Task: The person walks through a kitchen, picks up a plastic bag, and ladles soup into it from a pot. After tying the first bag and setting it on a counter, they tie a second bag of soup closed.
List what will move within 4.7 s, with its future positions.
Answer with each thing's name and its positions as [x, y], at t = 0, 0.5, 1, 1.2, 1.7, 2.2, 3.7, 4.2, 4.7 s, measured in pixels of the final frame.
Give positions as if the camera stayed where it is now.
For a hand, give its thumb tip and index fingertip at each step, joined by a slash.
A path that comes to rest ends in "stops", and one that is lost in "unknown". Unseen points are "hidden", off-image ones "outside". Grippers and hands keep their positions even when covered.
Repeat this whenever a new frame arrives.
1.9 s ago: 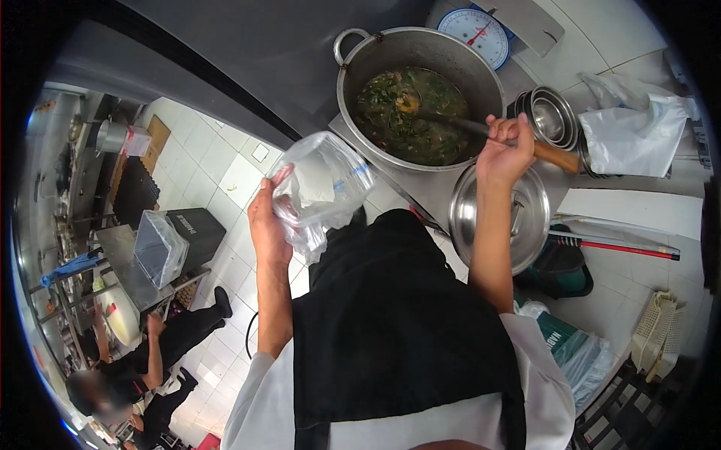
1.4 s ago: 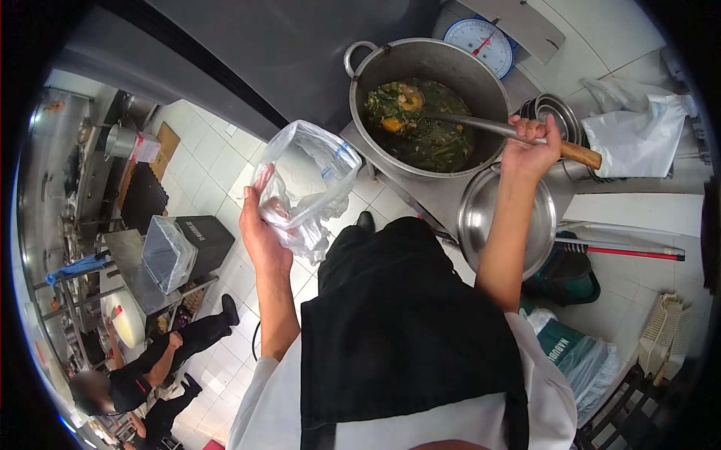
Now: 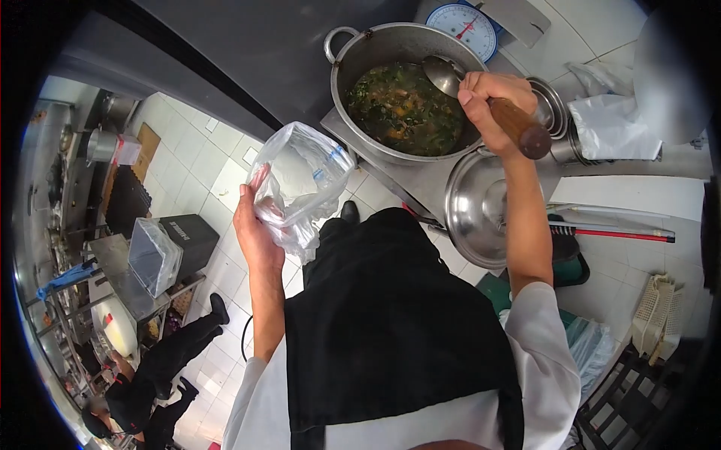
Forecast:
metal ladle with wooden handle: [473, 94] [509, 108] [478, 111] [476, 112] [488, 117] [489, 118] [450, 139] [475, 105] [486, 122]
right hand: [459, 92]/[482, 106] [541, 83]/[542, 102] [530, 92]/[530, 111] [537, 98]/[536, 116] [557, 114]/[555, 132] [553, 114]/[547, 130] [435, 147]/[447, 159] [476, 109]/[483, 123] [514, 103]/[516, 124]

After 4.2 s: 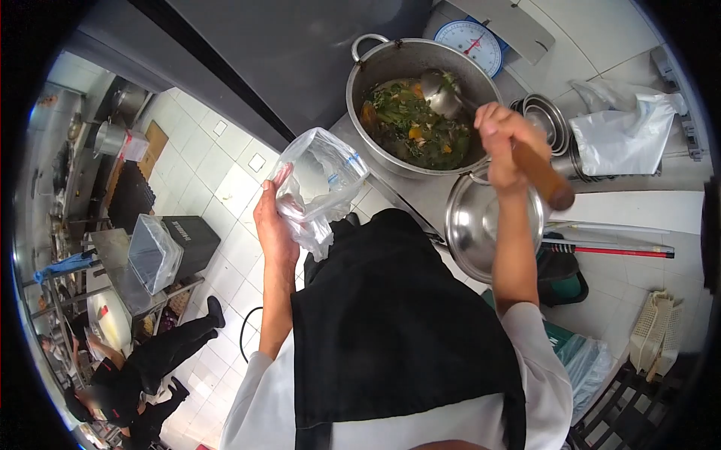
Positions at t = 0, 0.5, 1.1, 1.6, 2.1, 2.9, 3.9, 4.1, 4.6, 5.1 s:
metal ladle with wooden handle: [482, 119] [491, 137] [496, 143] [528, 139] [533, 140] [493, 106] [482, 128] [488, 132] [535, 115] [560, 104]
clear plastic soup bag: [320, 172] [318, 162] [318, 127] [364, 95] [356, 98] [360, 106] [352, 98] [356, 99] [370, 88] [402, 87]
crumpled empty plastic bag: [312, 233] [311, 228] [308, 203] [343, 158] [333, 162] [344, 163] [319, 150] [354, 153] [297, 115] [344, 102]
left hand: [265, 182]/[287, 169] [256, 182]/[278, 164] [258, 144]/[272, 122] [357, 76]/[352, 66] [341, 88]/[334, 74] [355, 103]/[346, 89] [351, 102]/[349, 83] [344, 97]/[342, 88] [376, 69]/[369, 66] [422, 54]/[416, 72]
right hand: [483, 123]/[488, 136] [518, 119]/[519, 139] [559, 140]/[556, 155] [599, 142]/[592, 160] [619, 155]/[605, 172] [499, 88]/[495, 103] [540, 114]/[537, 133] [557, 125]/[553, 143] [626, 135]/[616, 148] [653, 128]/[639, 135]

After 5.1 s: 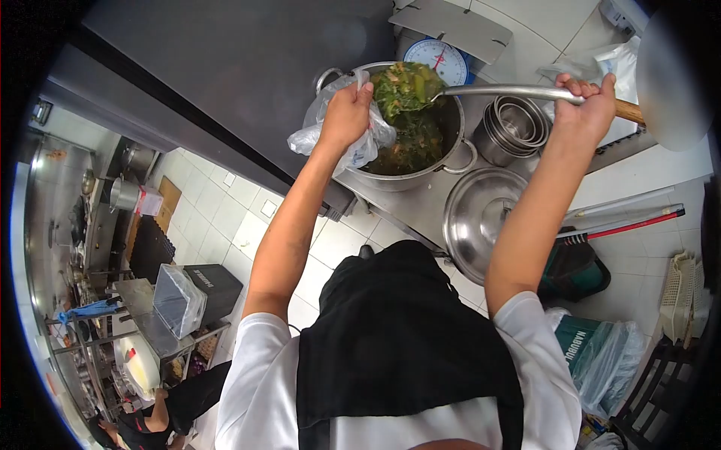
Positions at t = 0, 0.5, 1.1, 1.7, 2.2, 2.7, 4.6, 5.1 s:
metal ladle with wooden handle: [509, 91] [477, 75] [466, 19] [473, 91] [443, 119] [428, 132] [440, 22] outside
clear plastic soup bag: [363, 118] [376, 112] [343, 73] [302, 95] [277, 123] [269, 130] [350, 75] [358, 59]
crumpled empty plastic bag: [315, 142] [350, 134] [308, 98] [283, 139] [265, 182] [255, 188] [340, 101] [335, 86]
left hand: [372, 84]/[373, 101] [395, 71]/[395, 82] [284, 23]/[292, 19] [247, 59]/[264, 47] [223, 115]/[238, 87] [219, 121]/[236, 98] [369, 38]/[369, 40] [334, 17]/[332, 17]
right hand: [608, 78]/[595, 91] [544, 29]/[529, 56] [642, 113]/[621, 118] [507, 60]/[506, 86] [432, 110]/[442, 122] [471, 104]/[471, 121] outside outside

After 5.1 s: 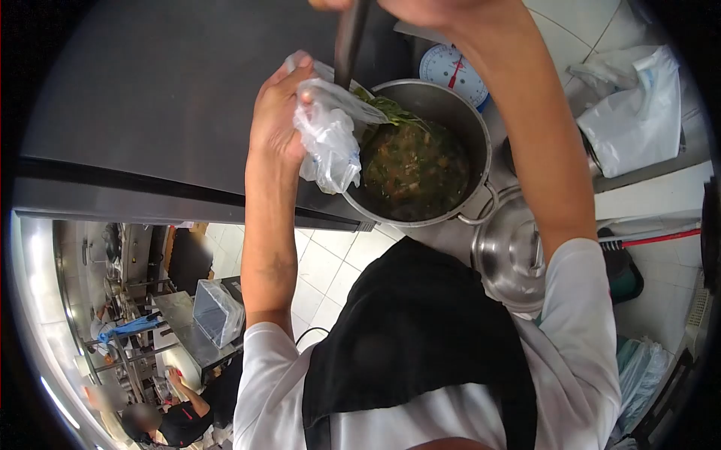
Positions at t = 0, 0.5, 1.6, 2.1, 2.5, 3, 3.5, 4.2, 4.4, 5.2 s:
metal ladle with wooden handle: [351, 28] [459, 31] [477, 146] [468, 150] [508, 131] [523, 33] [443, 21] [484, 15] [537, 70] [468, 160]
clear plastic soup bag: [350, 110] [332, 121] [310, 140] [307, 136] [313, 131] [335, 126] [340, 124] [313, 122] [308, 136] [289, 169]
crumpled empty plastic bag: [329, 150] [303, 168] [297, 191] [293, 185] [296, 186] [314, 181] [337, 162] [312, 173] [299, 195] [286, 244]
left hand: [311, 61]/[309, 62] [267, 83]/[273, 76] [257, 108]/[264, 98] [254, 105]/[267, 85] [276, 100]/[290, 83] [316, 92]/[326, 81] [321, 67]/[320, 74] [256, 102]/[261, 85] [242, 122]/[252, 93] [227, 159]/[239, 119]

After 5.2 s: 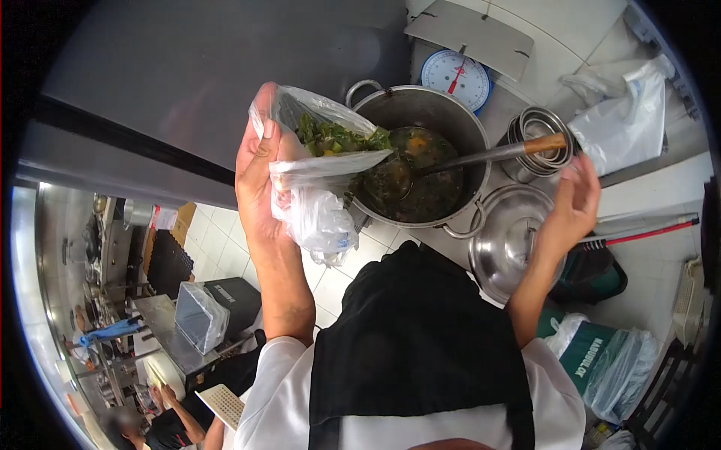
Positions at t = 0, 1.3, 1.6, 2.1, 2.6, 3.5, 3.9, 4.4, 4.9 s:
clear plastic soup bag: [330, 143] [349, 141] [330, 160] [295, 263] [347, 428] outside outside outside outside
crumpled empty plastic bag: [320, 223] [322, 243] [295, 246] [270, 313] outside outside outside outside outside
left hand: [267, 124]/[277, 88] [263, 122]/[283, 77] [222, 133]/[255, 107] [222, 240]/[224, 179] outside/[290, 441] outside outside outside outside
right hand: [564, 167]/[581, 156] [394, 125]/[420, 123] [395, 40]/[406, 61] [198, 166]/[251, 188] [317, 425]/[273, 415] outside outside outside outside

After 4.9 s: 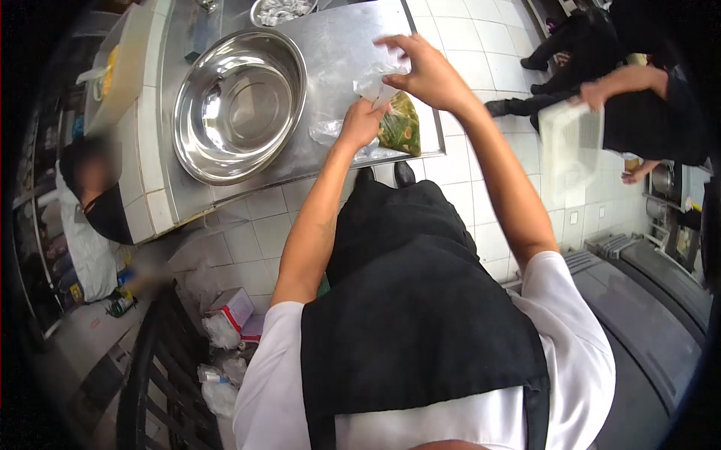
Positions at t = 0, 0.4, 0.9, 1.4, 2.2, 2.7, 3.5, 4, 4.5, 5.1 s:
clear plastic soup bag: [397, 120] [394, 116] [417, 120] [430, 105] [452, 135] [376, 101] [362, 104] [364, 105] [357, 109] [349, 110]
crumpled empty plastic bag: [333, 133] [327, 110] [352, 103] [348, 55] outside [355, 138] [367, 171] [344, 153] [366, 163] [358, 152]
left hand: [389, 103]/[385, 108] [396, 101]/[394, 93] [419, 100]/[407, 89] [420, 89]/[420, 78] [472, 62]/[490, 73] [365, 89]/[364, 76] [363, 102]/[368, 100] [370, 111]/[375, 113] [368, 110]/[371, 111] [368, 117]/[368, 110]
right hand: [386, 77]/[383, 55] [412, 109]/[424, 106] [400, 73]/[422, 74] [472, 78]/[465, 102] [479, 23]/[464, 18] [385, 82]/[379, 78] [366, 109]/[371, 108] [380, 110]/[381, 109] [372, 114]/[378, 117] [383, 101]/[386, 96]

